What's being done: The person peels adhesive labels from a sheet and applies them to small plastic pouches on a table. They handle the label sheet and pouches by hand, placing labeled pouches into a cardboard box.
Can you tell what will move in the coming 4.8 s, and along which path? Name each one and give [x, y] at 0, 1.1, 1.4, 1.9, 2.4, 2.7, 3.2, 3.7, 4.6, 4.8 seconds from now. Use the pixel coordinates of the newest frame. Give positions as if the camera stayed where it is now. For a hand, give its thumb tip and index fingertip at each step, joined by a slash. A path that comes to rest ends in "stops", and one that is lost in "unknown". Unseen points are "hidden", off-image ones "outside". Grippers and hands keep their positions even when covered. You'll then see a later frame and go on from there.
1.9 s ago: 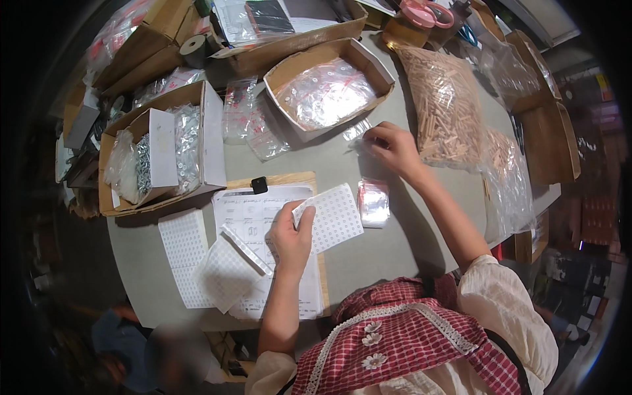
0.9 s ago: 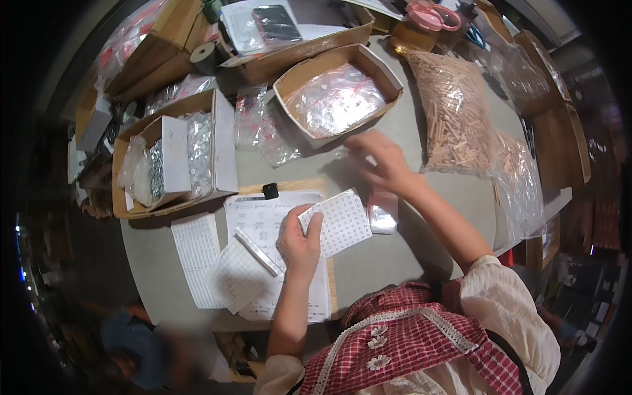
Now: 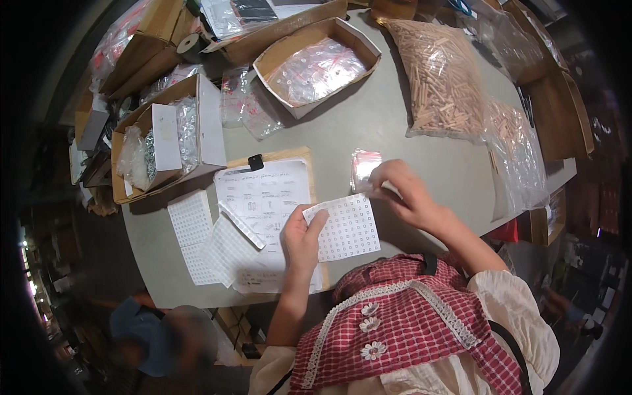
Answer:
white printed label sheet: [345, 227] [376, 221] [383, 220] [385, 216] [394, 227] [391, 234] [387, 224] [405, 223] stops
small clear zip pouch: hidden [404, 154] [407, 155] [375, 114] hidden hidden hidden hidden hidden hidden
small clear zip pouch: hidden hidden hidden hidden hidden hidden [381, 161] [381, 159] [402, 161] [401, 160]
left hand: [322, 212]/[322, 209] [360, 212]/[354, 208] [363, 210]/[358, 202] [358, 206]/[355, 201] [374, 204]/[369, 206] [369, 207]/[372, 210] [362, 205]/[362, 209] [393, 197]/[389, 193] [402, 186]/[400, 181] [401, 184]/[399, 179]
right hand: [377, 195]/[374, 183] [412, 156]/[414, 151] [414, 147]/[414, 140] [362, 117]/[362, 105] [394, 205]/[388, 192] [391, 215]/[392, 203] [391, 158]/[398, 151] [390, 156]/[388, 149] [412, 171]/[415, 165] [412, 170]/[412, 166]

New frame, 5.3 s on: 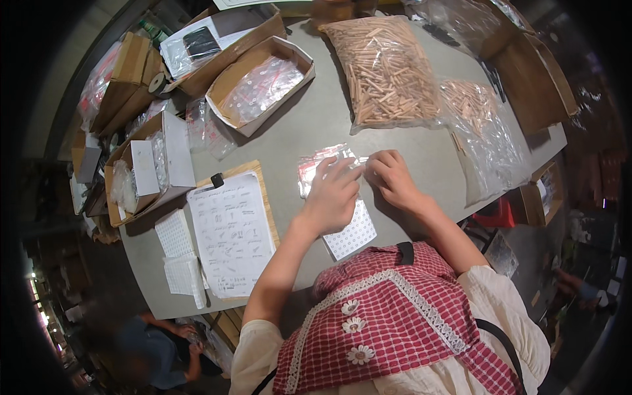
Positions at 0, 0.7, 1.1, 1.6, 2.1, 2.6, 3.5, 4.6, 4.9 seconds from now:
white printed label sheet: [352, 230] [349, 235] [354, 241] [352, 239] [348, 233] [328, 212] [356, 230] [383, 221] [386, 223]
small clear zip pouch: [357, 162] [363, 168] [356, 160] [356, 158] [353, 140] hidden hidden hidden hidden
left hand: [355, 193]/[354, 191] [356, 197]/[357, 190] [359, 205]/[362, 198] [351, 205]/[350, 200] [339, 204]/[338, 200] [296, 203]/[298, 197] [327, 205]/[337, 202] [360, 197]/[356, 186] [365, 203]/[365, 194]
right hand: [371, 177]/[371, 170] [380, 179]/[382, 176] [379, 170]/[374, 161] [370, 158]/[366, 149] [360, 136]/[361, 132] [291, 123]/[285, 104] [346, 215]/[334, 201] [335, 121]/[342, 113] [349, 142]/[348, 133]

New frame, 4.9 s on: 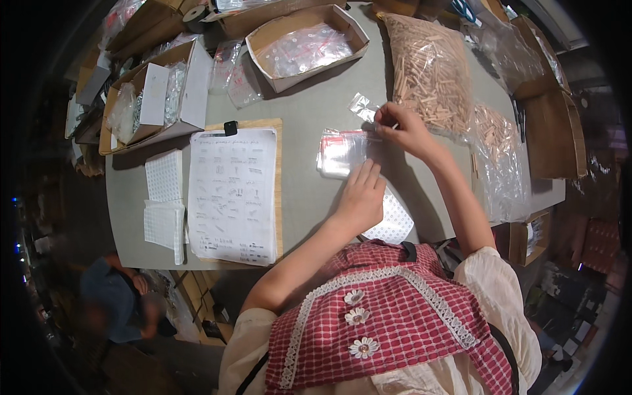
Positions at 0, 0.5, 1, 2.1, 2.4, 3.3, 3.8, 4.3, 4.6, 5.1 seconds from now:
white printed label sheet: [391, 218] [390, 219] [387, 217] [355, 201] [355, 205] [362, 212] [358, 214] [348, 213] stops
left hand: [375, 193]/[377, 184] [373, 194]/[374, 188] [368, 191]/[367, 187] [319, 181]/[320, 177] [335, 198]/[338, 189] [337, 197]/[336, 188] [335, 189]/[334, 192] [339, 185]/[338, 182] [342, 183]/[340, 179] [343, 181]/[339, 177]
right hand: [378, 129]/[379, 121] [384, 144]/[383, 136] [370, 106]/[359, 94] [375, 186]/[371, 179] [380, 194]/[380, 184] [377, 197]/[377, 194] [371, 196]/[372, 196] [368, 191]/[368, 184] [370, 186]/[362, 173] [368, 185]/[363, 174]

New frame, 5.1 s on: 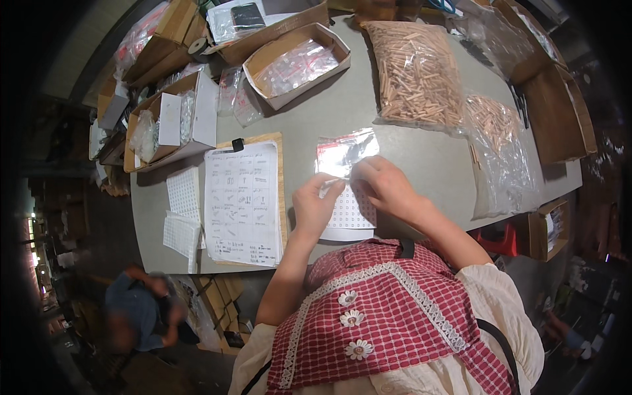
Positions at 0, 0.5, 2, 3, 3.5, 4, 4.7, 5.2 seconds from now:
white printed label sheet: [349, 210] [352, 213] [383, 221] [377, 213] [390, 211] [392, 213] [379, 206] [377, 203]
small clear zip pouch: hidden hidden [360, 153] [401, 151] stops
left hand: [340, 184]/[337, 181] [342, 186]/[340, 184] [382, 200]/[381, 195] [370, 181]/[367, 184] [377, 187]/[370, 183] [375, 189]/[370, 185] [363, 182]/[361, 183] [349, 182]/[351, 190]
right hand: [364, 186]/[357, 175] [364, 191]/[359, 180] [374, 150]/[374, 144] [385, 190]/[383, 181] [376, 154]/[378, 150] [370, 153]/[369, 145] [380, 183]/[373, 172] [369, 156]/[365, 149]

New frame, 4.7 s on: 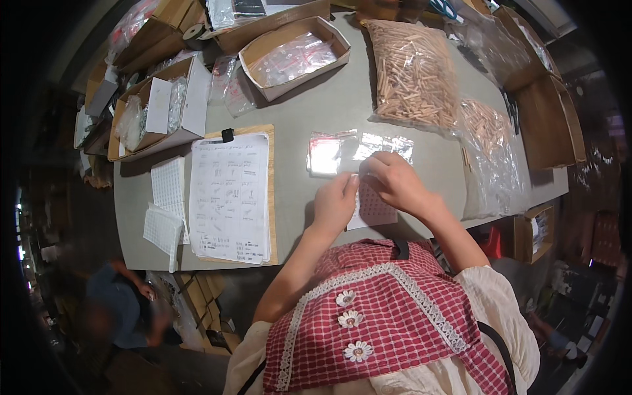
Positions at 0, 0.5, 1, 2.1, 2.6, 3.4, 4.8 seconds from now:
white printed label sheet: [371, 203] [368, 201] [340, 199] [324, 202] [165, 217] [191, 63] [330, 217]
curled white label sheet: [163, 231] [163, 231] [163, 231] [163, 231] [163, 231] [154, 40] [186, 42]
small clear zip pouch: [399, 149] [399, 149] [385, 146] [294, 52] hidden hidden hidden
left hand: [355, 179]/[352, 180] [341, 179]/[342, 187] [303, 188]/[312, 188] [293, 197]/[294, 193] [146, 226]/[146, 226] [169, 57]/[174, 56] [296, 180]/[308, 186]
right hand: [373, 180]/[367, 169] [362, 153]/[359, 145] [388, 157]/[385, 136] [301, 52]/[305, 41] [370, 107]/[363, 96] [387, 111]/[380, 105] [325, 200]/[312, 189]

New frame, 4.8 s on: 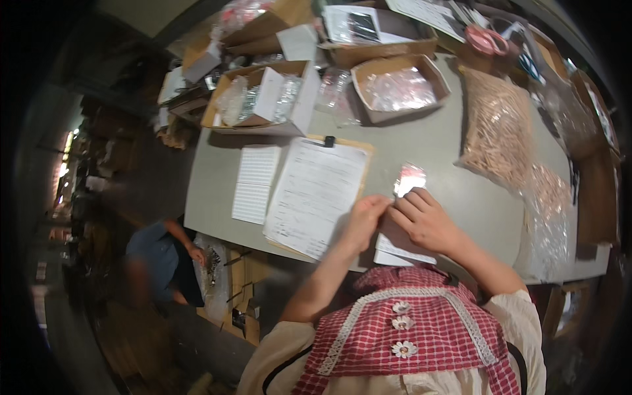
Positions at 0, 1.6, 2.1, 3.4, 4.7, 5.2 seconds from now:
white printed label sheet: [403, 240] [395, 248] [396, 251] [397, 248] [414, 233] [409, 237]
left hand: [382, 200]/[390, 208] [422, 218]/[421, 216] [421, 225]/[423, 222] [422, 222]/[421, 218] [406, 218]/[405, 212] [398, 216]/[396, 217]
right hand: [404, 224]/[396, 212] [447, 201]/[447, 205] [451, 193]/[460, 185] [444, 195]/[447, 182] [429, 222]/[431, 214] [428, 223]/[431, 214]

